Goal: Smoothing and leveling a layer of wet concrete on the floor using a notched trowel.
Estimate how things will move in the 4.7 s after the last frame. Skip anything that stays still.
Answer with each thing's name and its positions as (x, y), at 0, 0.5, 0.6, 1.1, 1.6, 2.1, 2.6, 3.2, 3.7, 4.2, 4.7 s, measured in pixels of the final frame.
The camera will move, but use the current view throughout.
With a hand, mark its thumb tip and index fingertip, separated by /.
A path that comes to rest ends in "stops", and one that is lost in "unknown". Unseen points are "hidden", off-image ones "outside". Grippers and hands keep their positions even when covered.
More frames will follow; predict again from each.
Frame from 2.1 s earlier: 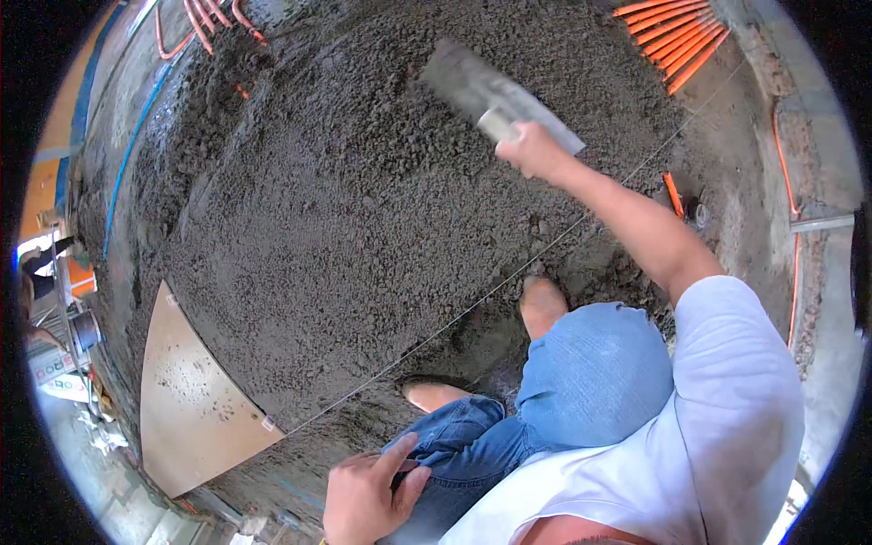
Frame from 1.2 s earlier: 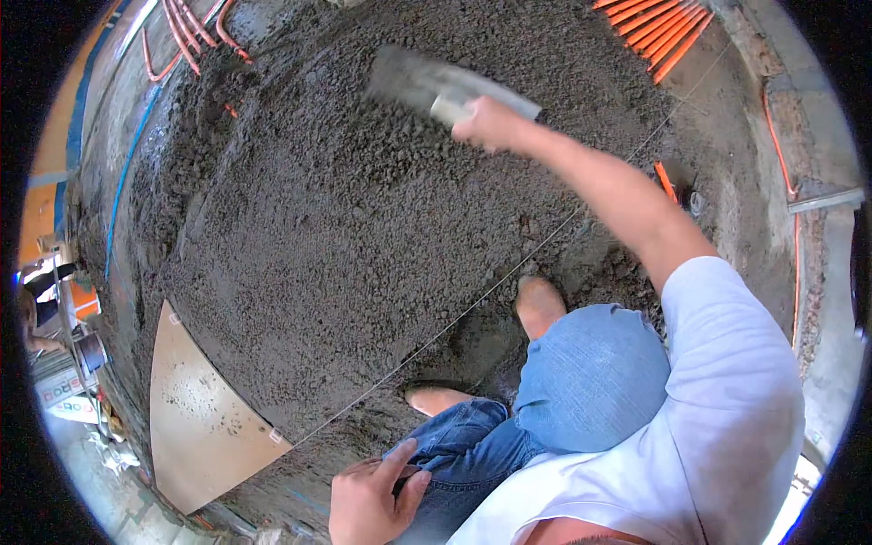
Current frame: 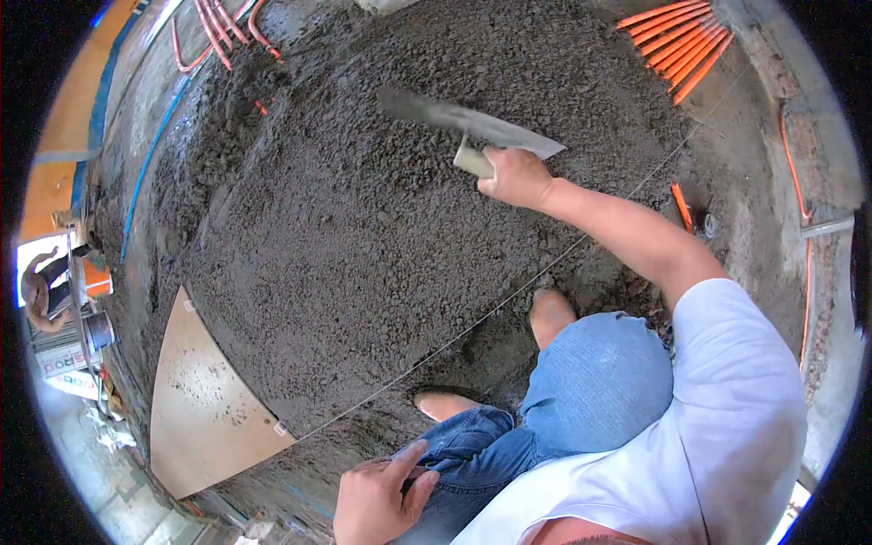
notched steel trowel with pale handle: (471, 131) (504, 61) (507, 69) (485, 141) (554, 138) (706, 286) (566, 224) (385, 459) (491, 463) (472, 460) (428, 483)
left hand: (437, 477)/(425, 447) (440, 477)/(429, 448) (442, 476)/(432, 447) (440, 471)/(427, 442) (419, 483)/(415, 451) (411, 453)/(410, 426) (371, 496)/(366, 487) (394, 462)/(398, 452) (507, 468)/(503, 469) (470, 460)/(469, 462) (431, 481)/(428, 483)
right hand: (485, 183)/(490, 164) (499, 100)/(508, 90) (504, 109)/(512, 98) (508, 186)/(512, 171) (547, 187)/(550, 185) (704, 316)/(711, 315) (580, 242)/(575, 227) (398, 454)/(382, 448) (432, 334)/(421, 324) (420, 350)/(407, 341) (429, 345)/(412, 334)

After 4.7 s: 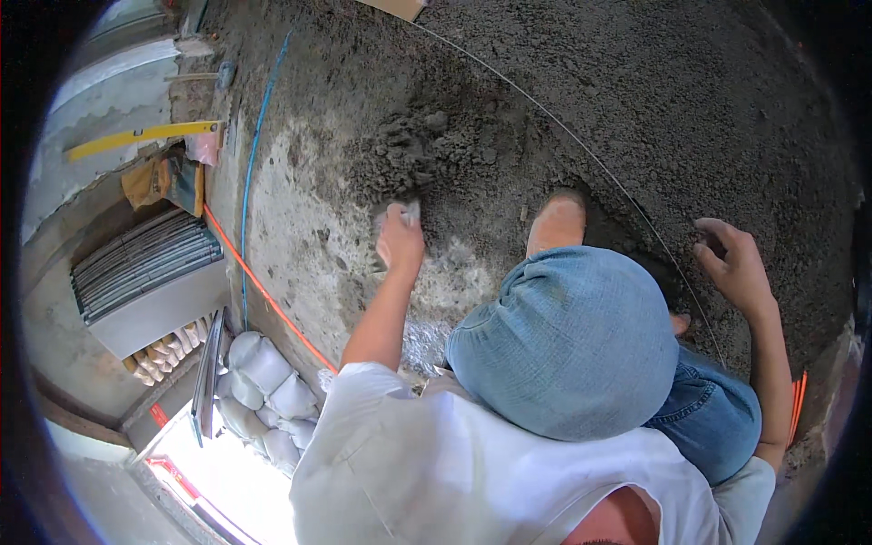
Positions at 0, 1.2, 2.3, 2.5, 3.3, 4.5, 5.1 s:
notched steel trowel with pale handle: (405, 214) (448, 253) (440, 219) (428, 223) (732, 182) (809, 291) (817, 314)
left hand: (411, 217)/(404, 212) (446, 267)/(442, 264) (425, 200)/(423, 201) (405, 210)/(402, 207) (723, 183)/(719, 167) (740, 351)/(761, 329) (722, 313)/(739, 290)
right hand: (702, 251)/(703, 224) (698, 250)/(696, 227) (700, 259)/(701, 234) (717, 269)/(719, 246) (664, 351)/(669, 339) (792, 293)/(790, 288) (803, 311)/(796, 313)

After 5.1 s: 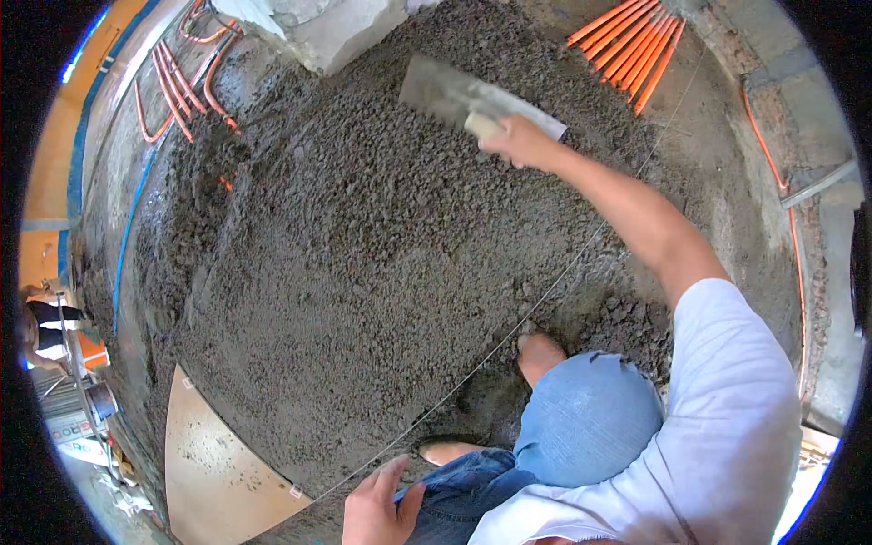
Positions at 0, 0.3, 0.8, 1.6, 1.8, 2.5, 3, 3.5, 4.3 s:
notched steel trowel with pale handle: (481, 105) (514, 53) (459, 94) (432, 228) (479, 182) (570, 153) (489, 202) (441, 211) (437, 97)
left hand: (414, 488)/(405, 458) (416, 477)/(404, 448) (422, 488)/(406, 459) (439, 503)/(425, 476) (430, 510)/(416, 483) (434, 519)/(424, 488) (436, 512)/(426, 485) (438, 507)/(428, 480) unknown
right hand: (485, 142)/(497, 142) (505, 79)/(519, 86) (461, 138)/(471, 126) (444, 277)/(453, 261) (474, 231)/(488, 227) (551, 195)/(568, 188) (504, 253)/(507, 234) (487, 237)/(486, 228) (453, 124)/(465, 123)

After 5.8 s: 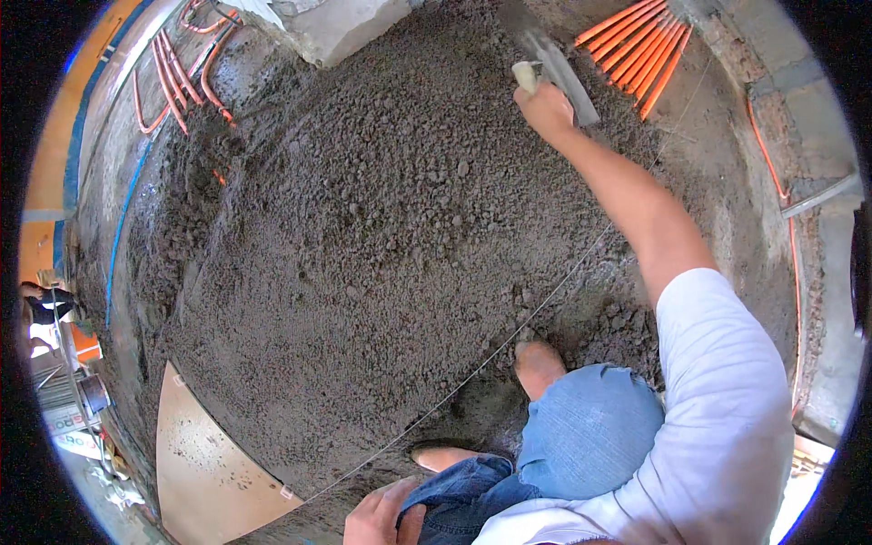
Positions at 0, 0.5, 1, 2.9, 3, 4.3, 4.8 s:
notched steel trowel with pale handle: (548, 65) (515, 75) (450, 100) (530, 133) (546, 128) (471, 117) (438, 166)
left hand: (417, 510)/(411, 479) (415, 516)/(410, 485) (417, 521)/(413, 494) (415, 527)/(415, 501) (416, 527)/(416, 501) (420, 529)/(418, 502) (427, 529)/(426, 503)
right hand: (519, 95)/(535, 92) (507, 111)/(523, 101) (454, 145)/(462, 130) (509, 171)/(516, 174) (522, 155)/(530, 162) (464, 165)/(477, 150) (458, 215)/(461, 196)

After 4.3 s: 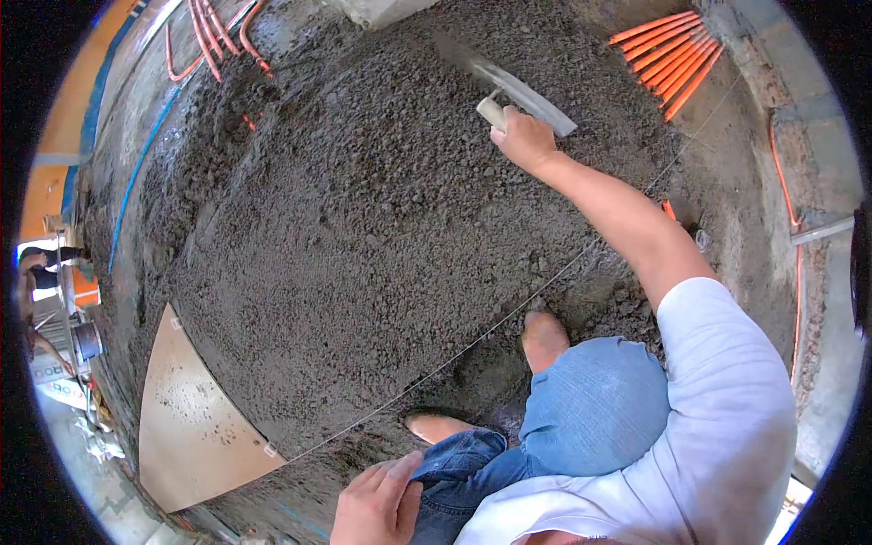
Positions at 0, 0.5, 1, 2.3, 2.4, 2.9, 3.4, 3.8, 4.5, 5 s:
notched steel trowel with pale handle: (504, 90) (469, 130) (449, 184) (554, 165) (547, 165) (498, 166) (430, 162) (408, 101) (369, 88) (407, 149)
right hand: (493, 134)/(506, 122) (482, 179)/(487, 162) (460, 240)/(467, 221) (572, 214)/(574, 186) (565, 218)/(564, 191) (535, 204)/(525, 185) (469, 191)/(468, 184) (427, 119)/(434, 121) (351, 61)/(358, 68) (438, 135)/(437, 150)

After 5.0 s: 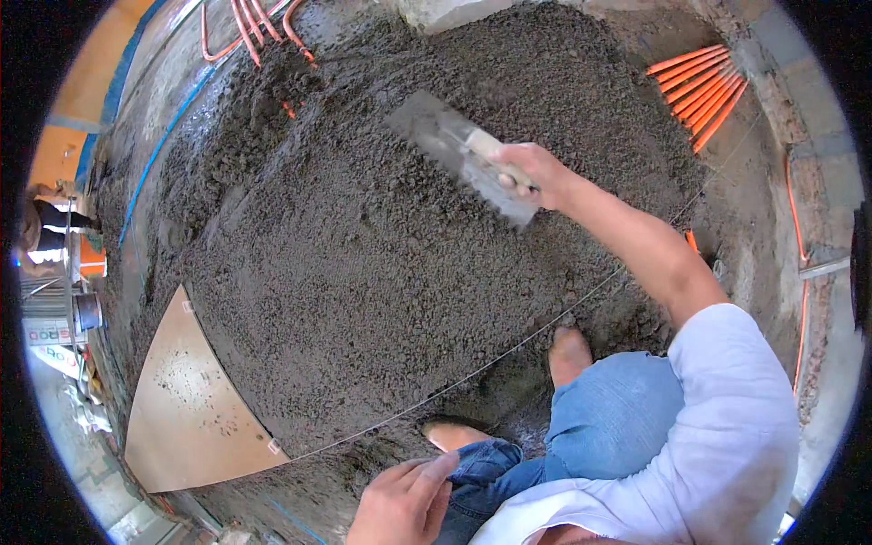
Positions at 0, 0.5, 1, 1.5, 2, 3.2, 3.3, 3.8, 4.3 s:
notched steel trowel with pale handle: (466, 155) (530, 116) (509, 117) (427, 120) (459, 26) (811, 378) (813, 390) hidden (133, 44)
left hand: (445, 488)/(452, 460) (449, 495)/(455, 465) (447, 492)/(454, 464) (450, 472)/(455, 441) (434, 466)/(433, 437) outside outside outside unknown
right hand: (499, 146)/(494, 160) (524, 161)/(534, 146) (519, 158)/(523, 151) (447, 102)/(452, 104) outside/(470, 4) unknown

